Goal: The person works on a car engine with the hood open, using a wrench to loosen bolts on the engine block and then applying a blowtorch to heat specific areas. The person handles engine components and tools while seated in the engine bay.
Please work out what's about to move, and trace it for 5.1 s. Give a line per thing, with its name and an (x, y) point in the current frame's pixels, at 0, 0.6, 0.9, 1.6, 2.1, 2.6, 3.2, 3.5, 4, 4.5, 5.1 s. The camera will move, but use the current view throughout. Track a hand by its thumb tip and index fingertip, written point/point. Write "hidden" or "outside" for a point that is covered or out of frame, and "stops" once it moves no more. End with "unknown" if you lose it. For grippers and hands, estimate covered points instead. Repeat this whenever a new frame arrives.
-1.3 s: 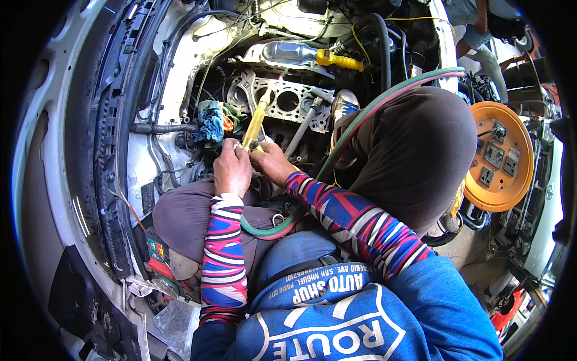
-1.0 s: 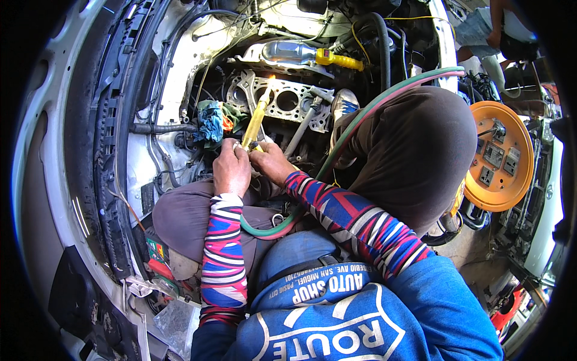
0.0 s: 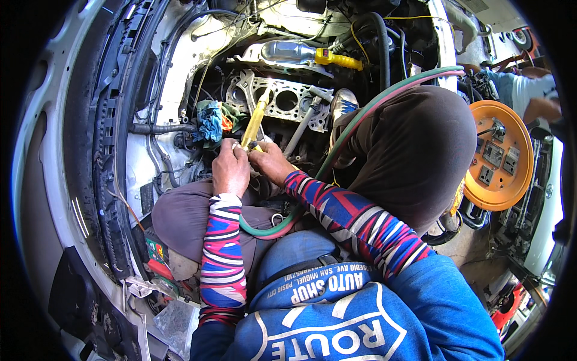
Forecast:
brass gas torch with hose: (254, 123) (254, 123) (254, 123) (254, 123) (254, 121) (251, 119) (205, 125) (215, 132) (241, 129) (255, 118) (257, 119)
small yellow lighter: (256, 146) (256, 146) (256, 146) (256, 147) (255, 148) (244, 147) (217, 158) (234, 166) (254, 142) (263, 135) (264, 135)
right hand: (248, 154)/(246, 157) (247, 154)/(245, 157) (247, 153)/(245, 157) (248, 153)/(245, 157) (246, 153)/(245, 156) (237, 154)/(240, 153) (210, 177)/(210, 161) (222, 184)/(220, 179) (236, 147)/(240, 151) (247, 136)/(248, 143) (249, 136)/(249, 143)

